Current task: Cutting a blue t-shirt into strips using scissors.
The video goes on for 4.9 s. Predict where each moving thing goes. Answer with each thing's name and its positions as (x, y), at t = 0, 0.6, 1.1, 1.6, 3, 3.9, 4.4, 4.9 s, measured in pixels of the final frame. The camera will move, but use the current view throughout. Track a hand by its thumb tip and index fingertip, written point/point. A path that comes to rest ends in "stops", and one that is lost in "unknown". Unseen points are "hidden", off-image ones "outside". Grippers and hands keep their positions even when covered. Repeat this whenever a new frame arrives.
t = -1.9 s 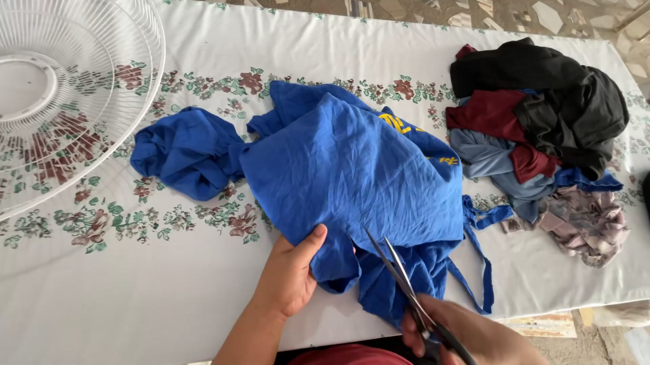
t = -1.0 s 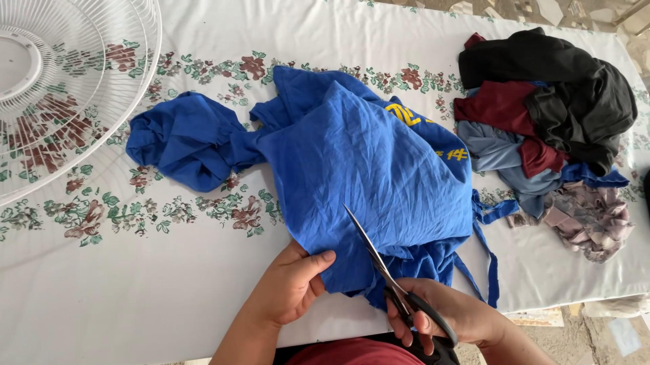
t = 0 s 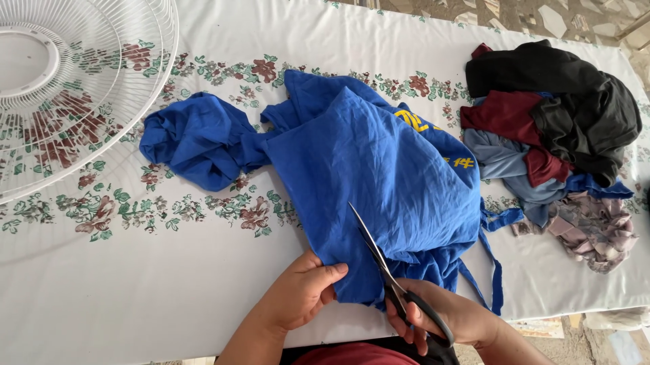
blue t-shirt with yellow print: (376, 182) (374, 180) (386, 181) (365, 190) (386, 201) (398, 198) (405, 191) (390, 200)
black-handled scissors: (393, 284) (389, 275) (387, 281) (421, 301) (434, 214) (503, 172) (399, 206) (409, 210)
left hand: (339, 270)/(348, 265) (341, 271)/(356, 261) (336, 206)/(274, 153) (265, 194)/(277, 175) (334, 156)/(327, 161) (373, 181)/(364, 208) (338, 152)/(354, 148) (318, 169)/(338, 168)
right hand: (413, 306)/(397, 318) (395, 294)/(400, 310) (384, 305)/(388, 311) (415, 319)/(409, 317) (413, 238)/(426, 231) (437, 179)/(467, 178) (359, 224)/(387, 209) (376, 239)/(387, 221)

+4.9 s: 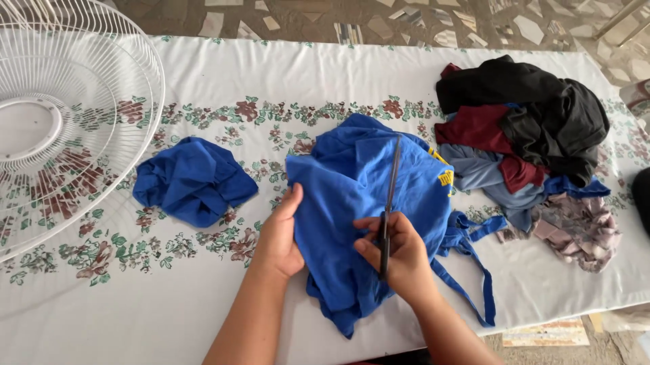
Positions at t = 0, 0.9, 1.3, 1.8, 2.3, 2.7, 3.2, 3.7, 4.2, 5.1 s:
blue t-shirt with yellow print: (368, 208) (370, 200) (375, 195) (375, 197) (381, 197) (382, 196) (383, 196) (382, 198) (382, 198) (378, 194)
black-handled scissors: (387, 215) (394, 269) (381, 303) (386, 314) (385, 275) (388, 274) (385, 274) (384, 272) (381, 263) (377, 274)
left hand: (296, 186)/(318, 183) (289, 179)/(322, 175) (309, 184)/(323, 190) (309, 184)/(293, 174) (357, 223)/(344, 166) (342, 231)/(340, 166) (345, 233)/(338, 168) (345, 240)/(338, 165) (348, 241)/(337, 167) (339, 209)/(336, 178)
right hand: (358, 246)/(368, 229) (403, 295)/(372, 291) (397, 328)/(370, 334) (402, 338)/(378, 349) (392, 293)/(367, 302) (394, 290)/(374, 303) (386, 292)/(372, 309) (393, 284)/(369, 302) (381, 278)/(374, 308) (389, 286)/(369, 310)

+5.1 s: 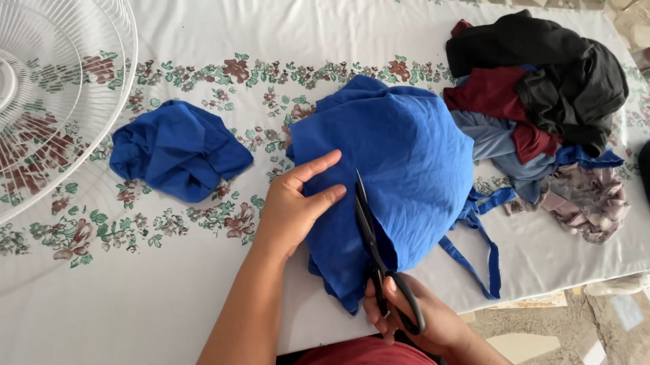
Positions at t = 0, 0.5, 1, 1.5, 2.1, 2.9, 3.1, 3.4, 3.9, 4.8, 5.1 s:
blue t-shirt with yellow print: (386, 177) (388, 175) (388, 179) (391, 185) (382, 193) (373, 186) (368, 182) (367, 145) (376, 154) (386, 164) (382, 166)
black-handled scissors: (378, 261) (382, 244) (378, 265) (392, 301) (488, 272) (453, 149) (468, 178) (379, 165) (372, 222) (352, 147) (365, 148)
left hand: (342, 194)/(338, 158) (354, 209)/(344, 154) (330, 199)/(311, 141) (346, 247)/(307, 181) (306, 225)/(299, 193) (344, 223)/(308, 178) (301, 196)/(252, 154) (287, 170)/(236, 124) (317, 214)/(273, 165) (334, 226)/(302, 167) (332, 227)/(286, 160)
right hand: (392, 276)/(367, 296) (394, 258)/(368, 274) (393, 279)/(367, 301) (410, 327)/(389, 342) (513, 312)/(470, 311) (435, 169)/(454, 162) (410, 212)/(417, 207) (343, 200)/(360, 186) (363, 238)/(377, 211) (350, 167)/(366, 154) (350, 175)/(373, 165)

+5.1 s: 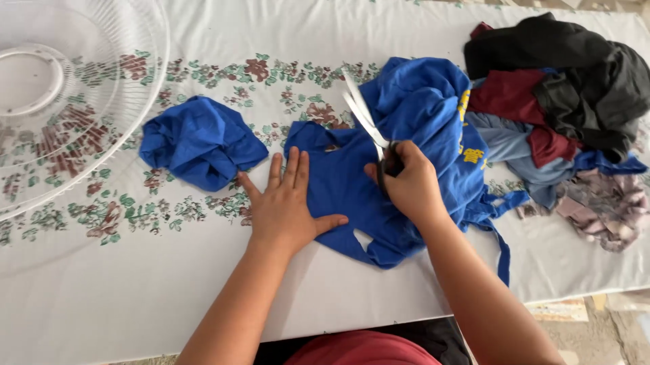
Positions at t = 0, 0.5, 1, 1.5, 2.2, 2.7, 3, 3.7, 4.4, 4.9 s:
blue t-shirt with yellow print: (396, 162) (404, 167) (409, 167) (406, 165) (406, 165) (405, 167) (414, 168) (412, 174) (420, 172) (422, 177)
black-handled scissors: (380, 144) (428, 264) (427, 312) (405, 292) (400, 282) (495, 280) (415, 201) (411, 205) (374, 226) (408, 222)
left hand: (345, 219)/(303, 154) (363, 258)/(344, 210) (370, 258)/(341, 204) (370, 257)/(338, 206) (372, 263)/(341, 205) (369, 266)/(338, 209) (334, 188)/(344, 170) (308, 192)/(311, 177) (362, 213)/(348, 215) (377, 212)/(377, 219)
right hand: (365, 171)/(388, 161) (420, 293)/(406, 273) (433, 315)/(439, 358) (408, 294)/(413, 334) (412, 286)/(407, 329) (497, 315)/(496, 306) (401, 228)/(424, 214) (406, 237)/(423, 219) (358, 259)/(368, 241) (384, 263)/(386, 247)

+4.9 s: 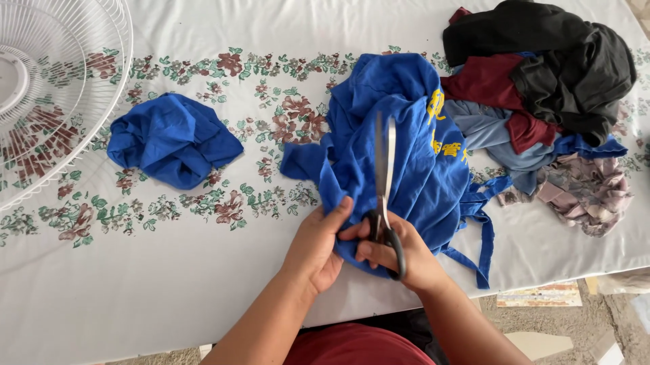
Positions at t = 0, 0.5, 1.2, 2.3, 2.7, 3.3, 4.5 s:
black-handled scissors: (382, 208) (426, 305) (391, 277) (390, 274) (400, 287) (400, 287) (401, 296)
left hand: (350, 198)/(352, 206) (295, 194)/(317, 185) (287, 204)/(312, 190) (299, 220)/(329, 208) (333, 204)/(317, 195) (315, 213)/(342, 201) (331, 236)/(283, 167)
right hand: (358, 249)/(362, 234) (441, 328)/(437, 346) (399, 293)/(396, 315) (395, 291)/(403, 314) (395, 315)/(405, 320) (396, 314)/(406, 318) (402, 336)/(419, 337)

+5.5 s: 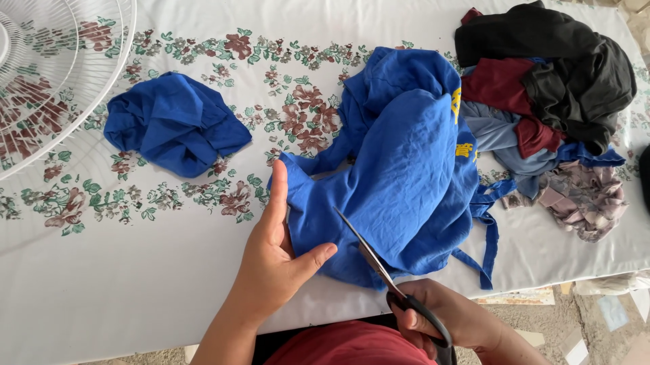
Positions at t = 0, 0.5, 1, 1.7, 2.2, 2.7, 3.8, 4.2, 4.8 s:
blue t-shirt with yellow print: (396, 172) (399, 172) (403, 174) (407, 174) (416, 164) (419, 182) (415, 172) stops
black-handled scissors: (392, 287) (382, 276) (383, 282) (374, 265) (419, 214) (417, 216) (425, 299) (422, 293) (418, 291)
left hand: (332, 253)/(282, 166) (334, 268)/(290, 172) (337, 269)/(298, 174) (339, 278)/(309, 179) (7, 246)/outside (347, 296)/(369, 227) (344, 266)/(339, 234) (353, 268)/(354, 218) (352, 268)/(359, 225)
right hand: (403, 325)/(410, 325) (409, 302)/(391, 319) (411, 310)/(404, 332) (393, 281)/(376, 305) (400, 247)/(405, 229) (404, 279)/(382, 256) (439, 336)/(431, 332) (435, 336)/(434, 329) (433, 335)/(433, 323)

